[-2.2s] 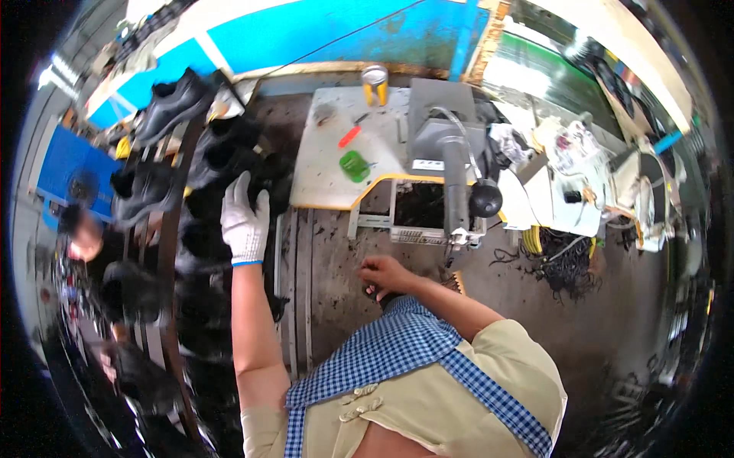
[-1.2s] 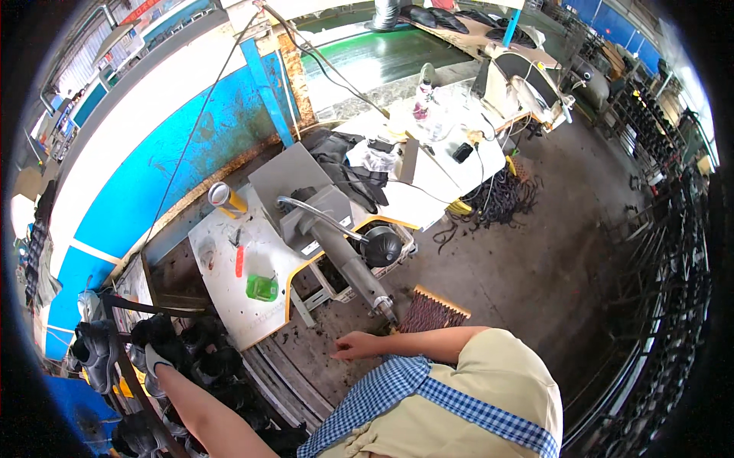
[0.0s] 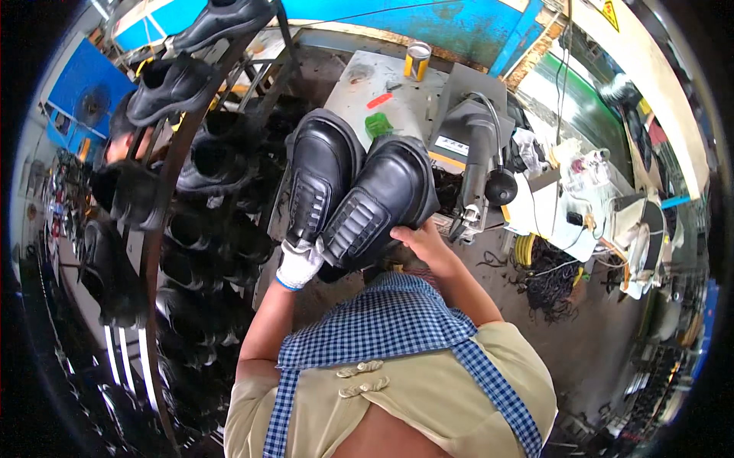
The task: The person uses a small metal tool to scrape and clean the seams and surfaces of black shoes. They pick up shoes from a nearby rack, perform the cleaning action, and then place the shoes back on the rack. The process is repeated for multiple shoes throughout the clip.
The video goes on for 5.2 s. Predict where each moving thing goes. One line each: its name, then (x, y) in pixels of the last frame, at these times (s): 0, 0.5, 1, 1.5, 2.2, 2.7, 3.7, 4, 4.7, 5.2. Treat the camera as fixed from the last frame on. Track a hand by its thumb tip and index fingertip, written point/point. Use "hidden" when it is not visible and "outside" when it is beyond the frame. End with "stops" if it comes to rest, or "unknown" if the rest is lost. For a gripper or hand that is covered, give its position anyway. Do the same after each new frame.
small metal scraping tool: (429, 224) (406, 225) (374, 268) (385, 200) (339, 235) (363, 207) (404, 198) (399, 196) (401, 183) (379, 190)
pair of black shoes: (350, 195) (324, 242) (316, 251) (317, 248) (321, 252) (320, 253) (316, 104) (303, 62) (274, 72) hidden
left hand: (319, 239)/(319, 216) (300, 267)/(297, 241) (298, 269)/(295, 243) (305, 274)/(294, 255) (301, 270)/(298, 244) (293, 277)/(292, 244) (315, 119)/(311, 130) (303, 78)/(294, 79) (262, 75)/(254, 77) (357, 197)/(358, 184)
right hand: (387, 226)/(389, 202) (390, 230)/(379, 215) (404, 252)/(400, 239) (403, 210)/(407, 203) (358, 205)/(354, 196) (359, 194)/(363, 185) (393, 216)/(391, 209) (389, 210)/(384, 207) (390, 197)/(385, 197) (372, 200)/(367, 210)

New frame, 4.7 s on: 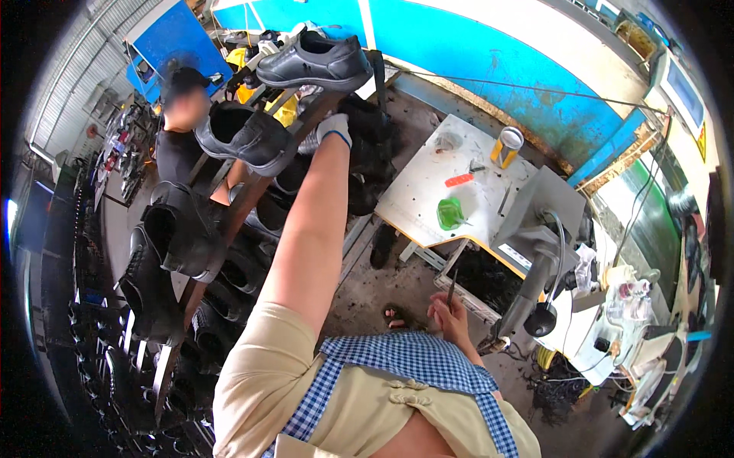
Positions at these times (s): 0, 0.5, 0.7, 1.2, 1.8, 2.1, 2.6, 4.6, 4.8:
small metal scraping tool: (451, 289) (428, 290) (420, 297) (392, 305) (371, 273) (380, 287) (396, 313) (77, 318) (72, 301)
black leather shoe: (383, 244) (383, 244) (383, 244) (383, 244) (383, 244) (372, 255) (381, 325) (102, 319) (84, 225)
left hand: (349, 121)/(340, 120) (404, 296)/(410, 282) (368, 348)/(365, 342) (356, 374)/(346, 368) (369, 367)/(362, 355) (372, 371)/(365, 361) (367, 379)/(361, 371) (317, 392)/(316, 387) (293, 381)/(292, 374)
right hand: (436, 300)/(432, 296) (418, 297)/(410, 303) (410, 304)/(401, 316) (390, 308)/(394, 311) (378, 275)/(378, 273) (380, 287)/(381, 285) (391, 328)/(393, 325) (80, 329)/(81, 309) (87, 318)/(80, 295)

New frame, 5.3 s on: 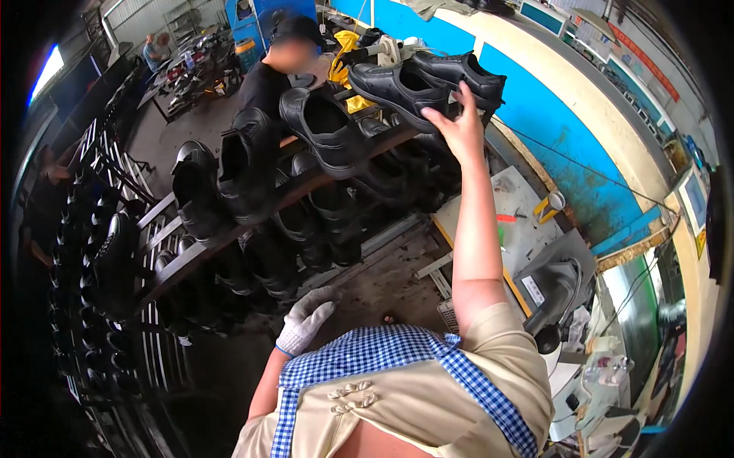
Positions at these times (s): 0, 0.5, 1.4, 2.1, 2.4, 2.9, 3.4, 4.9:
small metal scraping tool: hidden hidden (447, 280) (456, 270) (452, 281) (446, 293) (405, 316) (502, 320)
black leather shoe: (401, 92) (396, 89) (408, 278) (378, 282) (395, 277) (393, 273) (361, 305) (468, 252)
left hand: (331, 306)/(333, 293) (360, 291)/(365, 282) (407, 284)/(415, 270) (377, 295)/(386, 283) (412, 345)/(421, 331) (376, 261)/(365, 222) (388, 305)/(394, 260) (402, 185)/(415, 185)
right hand: (426, 111)/(462, 84) (406, 122)/(447, 100) (432, 286)/(438, 264) (438, 279)/(431, 272) (453, 301)/(429, 294) (432, 300)/(426, 296) (411, 290)/(410, 287) (509, 304)/(505, 284)

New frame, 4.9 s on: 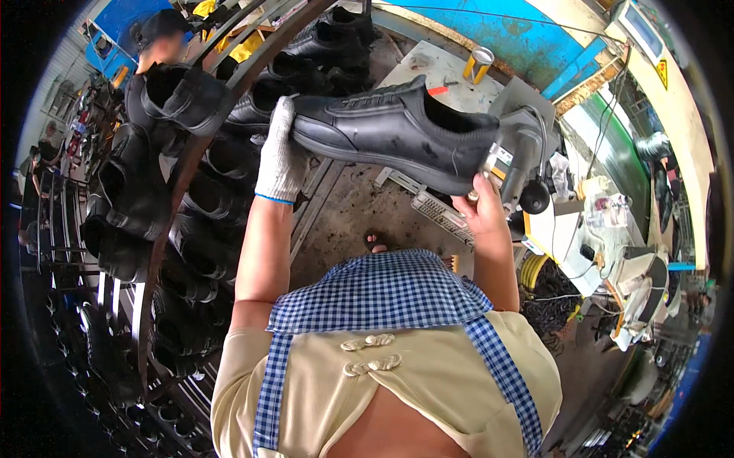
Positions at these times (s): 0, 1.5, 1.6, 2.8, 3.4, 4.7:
small metal scraping tool: (474, 195) outside (394, 7) (375, 200) (396, 164) (419, 158)
black leather shoe: (396, 135) (271, 8) stops
black leather shoe: hidden outside outside (316, 186) (323, 174) (377, 153)
left hand: (285, 101)/(304, 95) (338, 172)/(343, 169) (340, 173)/(345, 169) (355, 187)/(363, 163) (349, 179)/(348, 162) (370, 160)/(382, 151)
right hand: (472, 174)/(458, 153) (372, 3)/(392, 4) (379, 16)/(398, 19) (386, 188)/(373, 173) (376, 180)/(381, 179) (446, 190)/(433, 165)

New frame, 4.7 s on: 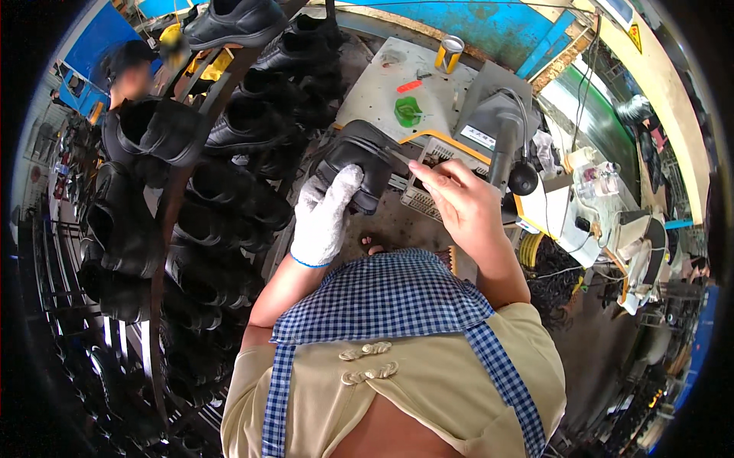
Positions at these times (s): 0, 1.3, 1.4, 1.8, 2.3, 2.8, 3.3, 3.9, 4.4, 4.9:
small metal scraping tool: (400, 158) (370, 149) (388, 144) (401, 167) (385, 156) (422, 171) (402, 185) (365, 210) (354, 227) (362, 151)
black leather shoe: (356, 164) (342, 166) (358, 176) (359, 172) (353, 171) (356, 176) (340, 175) (313, 227) (319, 238) (325, 210)
left hand: (351, 167)/(363, 156) (365, 181)/(368, 170) (373, 186)/(376, 174) (361, 176)/(367, 166) (369, 184)/(373, 174) (389, 207)/(385, 199) (308, 167)/(278, 134) (347, 212)/(332, 157) (364, 218)/(354, 173) (360, 197)/(344, 156)
right hand: (432, 186)/(416, 164) (409, 176)/(390, 153) (414, 165)/(397, 142) (426, 193)/(416, 172) (396, 173)/(405, 163) (416, 189)/(409, 162) (430, 199)/(387, 195) (372, 186)/(354, 177) (377, 200)/(376, 183) (373, 203)/(367, 142)

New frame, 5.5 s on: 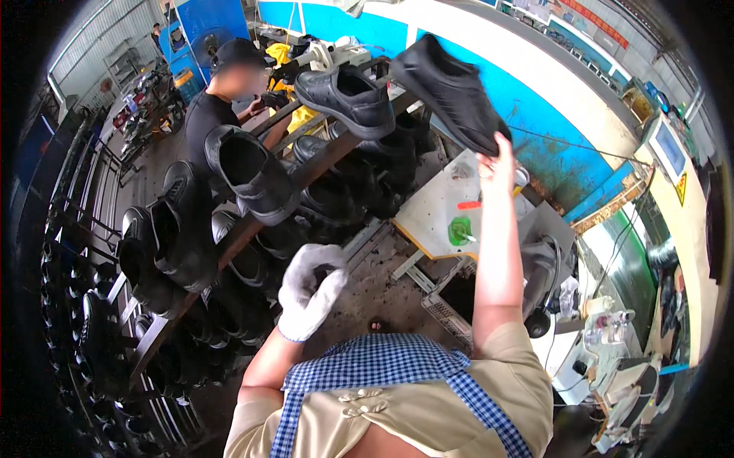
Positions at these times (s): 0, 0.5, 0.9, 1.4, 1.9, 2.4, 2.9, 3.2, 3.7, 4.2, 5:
small metal scraping tool: hidden hidden hidden hidden (387, 269) (364, 307) (425, 324) (474, 289) (481, 248) (409, 286) hidden
black leather shoe: (451, 94) (404, 76) stops
black leather shoe: (252, 172) (242, 164) (286, 202) (329, 265) (324, 305) (321, 311) (340, 267) (400, 259) (399, 253) (370, 279) (371, 282)
left hand: (342, 276)/(338, 258) (276, 190)/(252, 172) (360, 286)/(348, 267) (275, 253)/(259, 216) (322, 293)/(312, 246) (324, 298)/(318, 254) (245, 225)/(280, 203) (339, 259)/(356, 252) (321, 271)/(338, 269) (369, 303)/(376, 279) (372, 327)/(376, 310)
right hand: (497, 135)/(491, 137) (414, 138)/(407, 144) (363, 225)/(326, 230) (390, 308)/(372, 294) (374, 279)/(366, 267) (360, 291)/(334, 278) (401, 335)/(424, 275) (427, 307)/(470, 247) (439, 275)/(452, 233) (386, 305)/(394, 256) (408, 294)/(412, 258)

